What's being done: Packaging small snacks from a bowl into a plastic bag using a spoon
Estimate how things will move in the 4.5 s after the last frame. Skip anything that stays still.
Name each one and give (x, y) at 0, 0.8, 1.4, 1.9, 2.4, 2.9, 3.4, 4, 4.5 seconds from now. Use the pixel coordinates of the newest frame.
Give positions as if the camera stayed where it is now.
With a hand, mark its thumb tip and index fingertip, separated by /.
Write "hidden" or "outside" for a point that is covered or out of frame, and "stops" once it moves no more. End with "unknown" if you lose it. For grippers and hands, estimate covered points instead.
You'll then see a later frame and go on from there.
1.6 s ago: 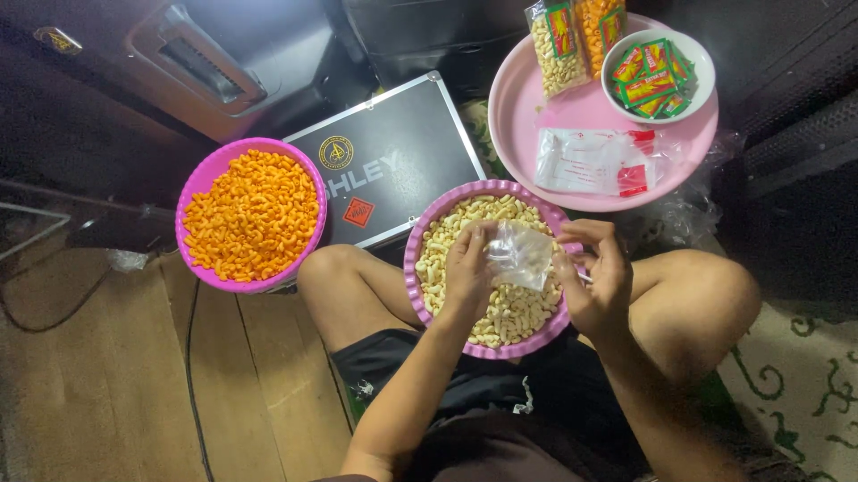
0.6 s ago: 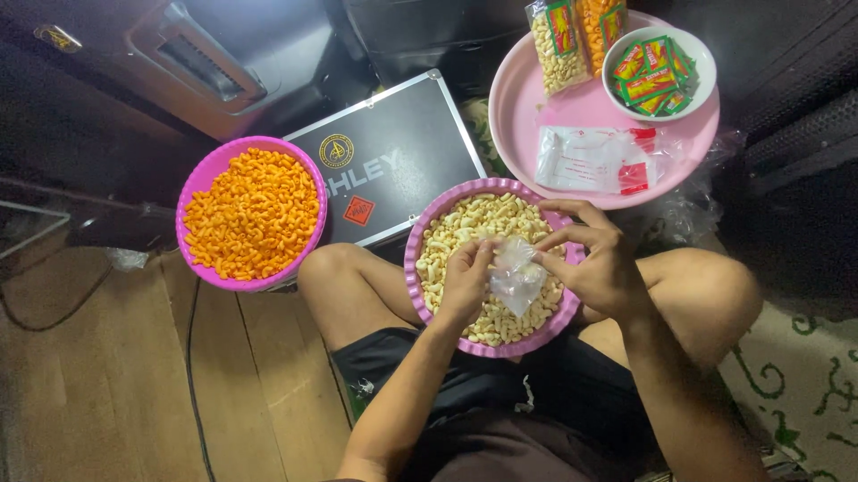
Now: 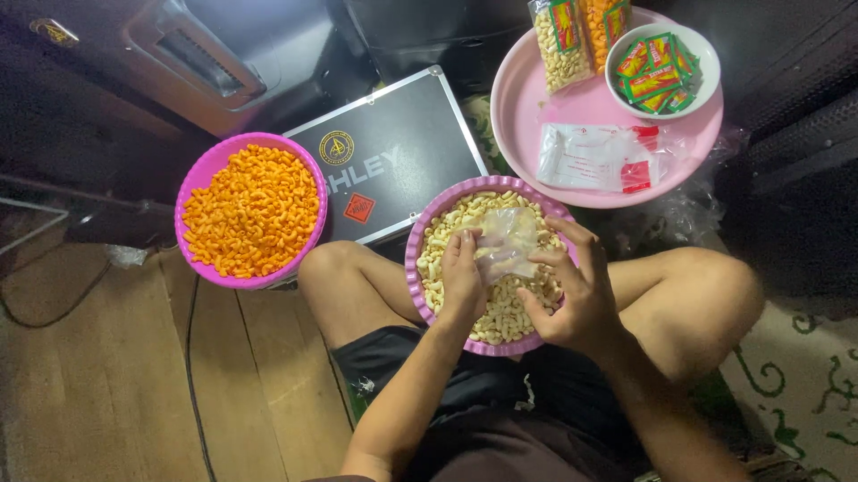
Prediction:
small clear plastic bag: (507, 245) (517, 261) (518, 235) (523, 253) (488, 252) (472, 255) (435, 258) (409, 250) (406, 251)
white plastic spoon: (568, 262) (568, 262) (568, 262) (568, 262) (568, 262) (568, 262) (564, 251) (570, 229) (573, 225)
left hand: (465, 230)/(478, 230) (459, 226)/(482, 229) (529, 247)/(495, 231) (503, 249)/(481, 222) (452, 230)/(464, 228) (434, 234)/(446, 235) (401, 240)/(412, 241) (375, 239)/(386, 240) (370, 241)/(383, 242)
right hand: (518, 288)/(529, 261) (538, 264)/(547, 263) (547, 250)/(554, 254) (556, 253)/(562, 248) (563, 245)/(573, 230) (577, 250)/(597, 240) (586, 266)/(593, 267) (597, 225)/(597, 229) (593, 230)/(599, 232)

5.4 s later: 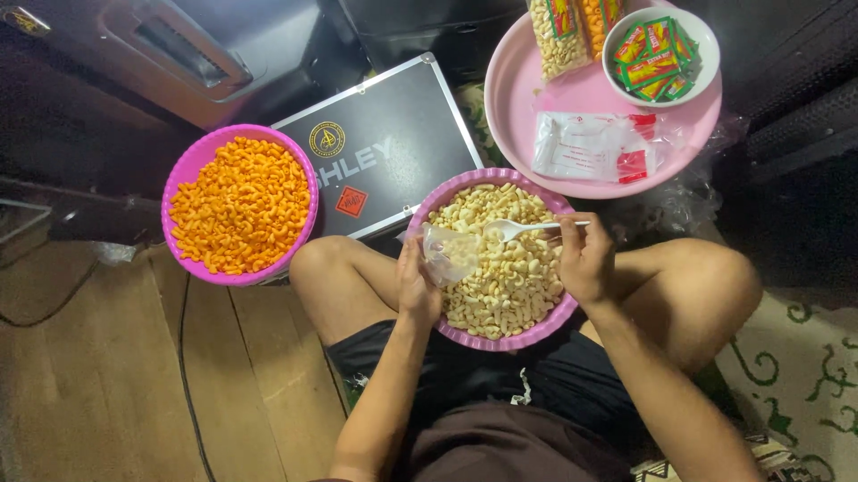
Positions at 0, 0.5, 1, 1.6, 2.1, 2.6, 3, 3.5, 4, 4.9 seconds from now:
small clear plastic bag: (449, 253) (468, 249) (470, 252) (482, 254) (490, 250) (497, 247) (497, 258) (507, 248) (511, 247) (500, 242)
white plastic spoon: (534, 228) (553, 228) (559, 231) (557, 238) (519, 254) (532, 248) (521, 255) (531, 246) (520, 255) (508, 261)
left hand: (411, 234)/(425, 234) (426, 230)/(440, 229) (433, 229)/(446, 228) (445, 235)/(456, 230) (467, 234)/(471, 228) (469, 229)/(477, 230) (490, 243)/(483, 236) (471, 242)/(475, 240) (491, 245)/(483, 234) (466, 238)/(478, 238)
right hand: (570, 220)/(560, 222) (601, 221)/(588, 219) (612, 225)/(601, 223) (614, 234)/(605, 230) (546, 257)/(542, 249) (573, 245)/(568, 238) (552, 250)/(548, 244) (579, 238)/(571, 231) (543, 257)/(537, 250) (526, 287)/(522, 272)

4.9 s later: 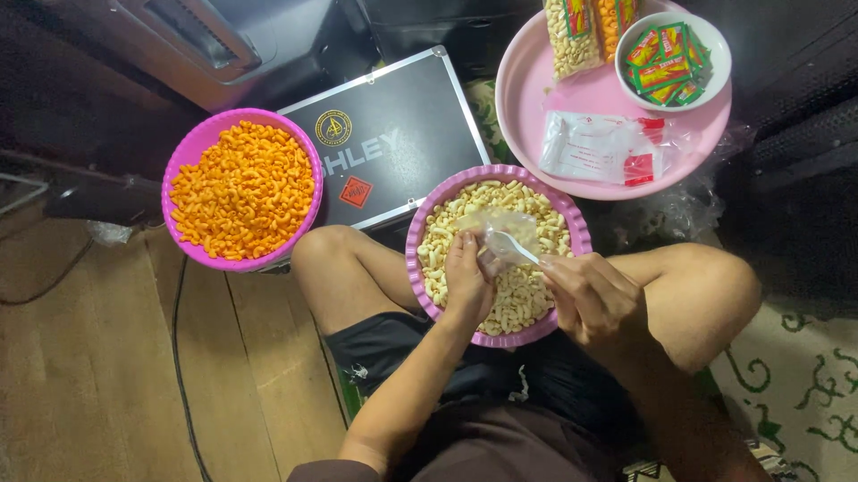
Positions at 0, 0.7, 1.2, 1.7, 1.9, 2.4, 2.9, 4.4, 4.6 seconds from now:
small clear plastic bag: (504, 238) (489, 236) (458, 241) (459, 237) (443, 237) (424, 225) (421, 226) (483, 150) (491, 130)
white plastic spoon: (523, 252) (536, 251) (548, 241) (559, 234) (564, 234) (559, 227) (555, 227) (562, 222) (562, 222)
left hand: (470, 233)/(482, 233) (457, 228)/(468, 228) (418, 240)/(428, 238) (418, 234)/(428, 234) (397, 235)/(408, 235) (381, 219)/(392, 217) (379, 220)/(388, 217) (440, 153)/(451, 150) (450, 136)/(461, 133)
right hand: (535, 280)/(532, 265) (570, 282)/(569, 265) (574, 242)/(571, 237) (598, 232)/(591, 225) (605, 228)/(598, 223) (596, 224)/(592, 219) (596, 223)/(591, 218) (638, 175)/(649, 174) (712, 163)/(663, 157)

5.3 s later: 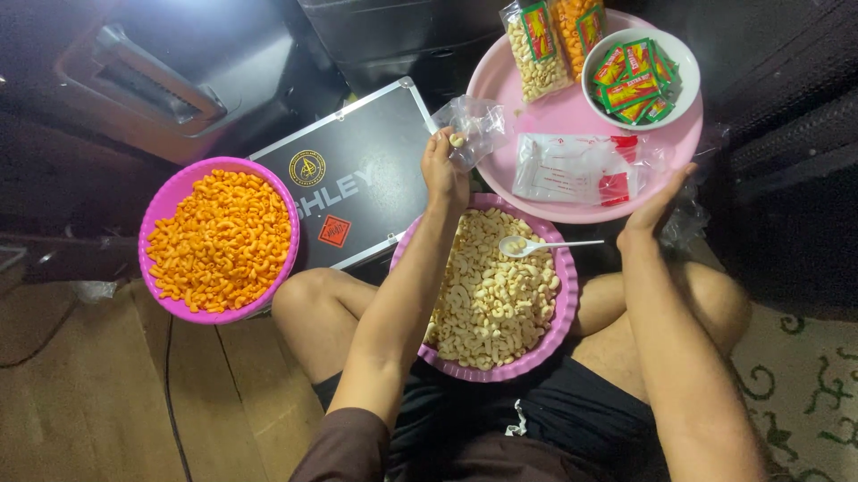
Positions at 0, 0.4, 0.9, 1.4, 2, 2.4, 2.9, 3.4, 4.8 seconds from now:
small clear plastic bag: (472, 129) (432, 197) (442, 247) (461, 251) (484, 256) (496, 262) (510, 270) (507, 270) (507, 284)
white plastic spoon: (546, 245) (546, 245) (543, 243) (551, 237) (535, 257) (524, 263) (520, 267) (515, 278) (504, 295)
left hand: (440, 131)/(451, 128) (399, 187)/(411, 184) (406, 244)/(416, 243) (422, 250)/(435, 248) (448, 249)/(456, 241) (488, 263)/(470, 241) (499, 276)/(483, 252) (504, 272)/(487, 258) (497, 269)/(495, 257)
right hand: (689, 160)/(683, 155) (590, 230)/(622, 232) (575, 244)/(586, 234) (594, 233)/(590, 227) (574, 251)/(571, 241) (557, 252)/(556, 246) (537, 260)/(540, 256) (534, 277)/(532, 273) (518, 308)/(515, 300)

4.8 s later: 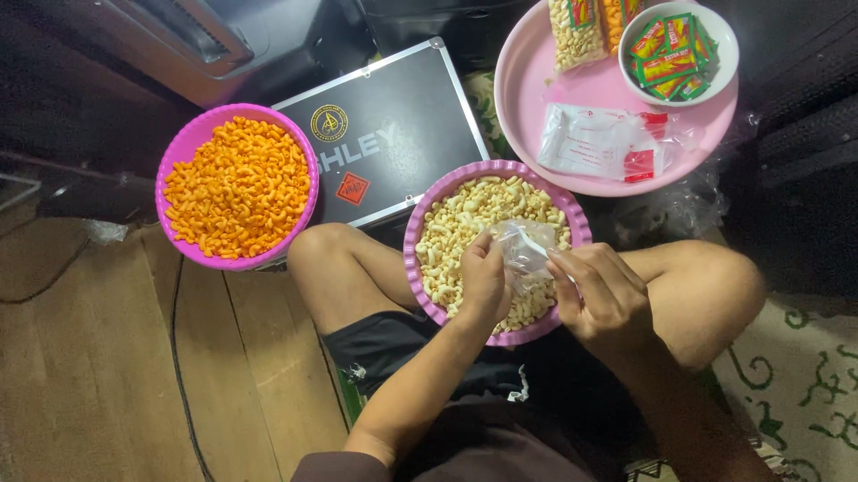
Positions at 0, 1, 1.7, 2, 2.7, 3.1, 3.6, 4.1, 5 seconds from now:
small clear plastic bag: (524, 252) (535, 242) (525, 245) (528, 248) (525, 244) (533, 248) (528, 248) (474, 233) (484, 237)
white plastic spoon: (534, 245) (552, 241) (553, 237) (549, 244) (557, 244) (562, 250) (573, 238) (613, 229) (574, 238)
left hand: (516, 236)/(514, 224) (495, 230)/(504, 230) (476, 222)/(488, 217) (479, 219)/(490, 212) (488, 222)/(501, 219) (492, 234)/(508, 232) (490, 234)/(508, 225) (440, 228)/(454, 219) (451, 230)/(470, 220)
right hand: (544, 262)/(542, 253) (579, 249)/(571, 243) (589, 231)/(585, 230) (585, 243)/(579, 240) (592, 233)/(587, 232) (600, 233)/(594, 230) (619, 220)/(612, 213) (652, 221)/(646, 211) (604, 227)/(601, 219)

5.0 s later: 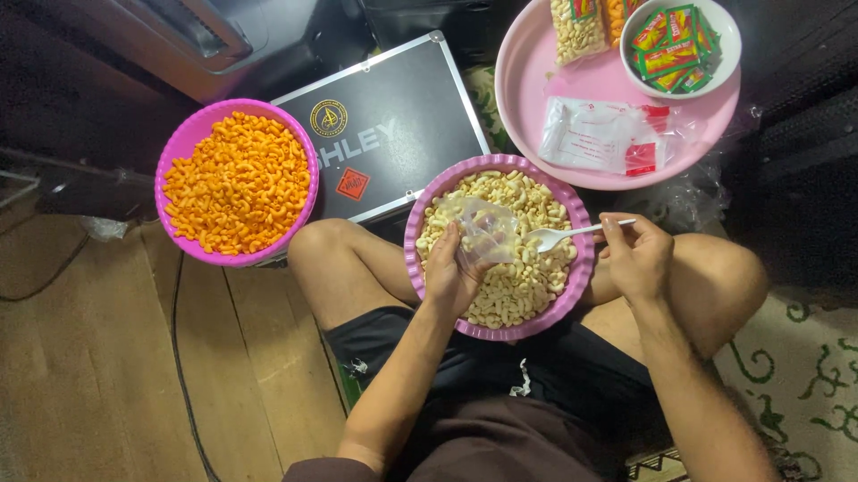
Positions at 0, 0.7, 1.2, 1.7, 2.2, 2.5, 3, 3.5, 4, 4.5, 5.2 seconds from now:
small clear plastic bag: (485, 232) (487, 229) (505, 229) (490, 220) (482, 229) (495, 232) (507, 240) (523, 217) (527, 218) (527, 225) (530, 252)
white plastic spoon: (575, 232) (599, 212) (543, 222) (597, 220) (558, 236) (554, 236) (586, 229) hidden hidden hidden hidden
left hand: (452, 225)/(471, 214) (452, 223)/(465, 208) (469, 224)/(487, 217) (452, 221)/(472, 213) (447, 228)/(464, 219) (457, 222)/(476, 211) (476, 221)/(488, 209) (495, 223)/(512, 227) (495, 218)/(499, 221) (499, 216)/(506, 204) (513, 234)/(519, 243)
right hand: (606, 220)/(602, 213) (649, 199)/(642, 200) (561, 225)/(559, 216) (638, 238)/(638, 225) (586, 221)/(590, 209) (581, 212)/(576, 195) (537, 241)/(515, 222) (543, 216)/(538, 204) (550, 214)/(545, 206) (552, 217)/(550, 200) (553, 224)/(538, 214)

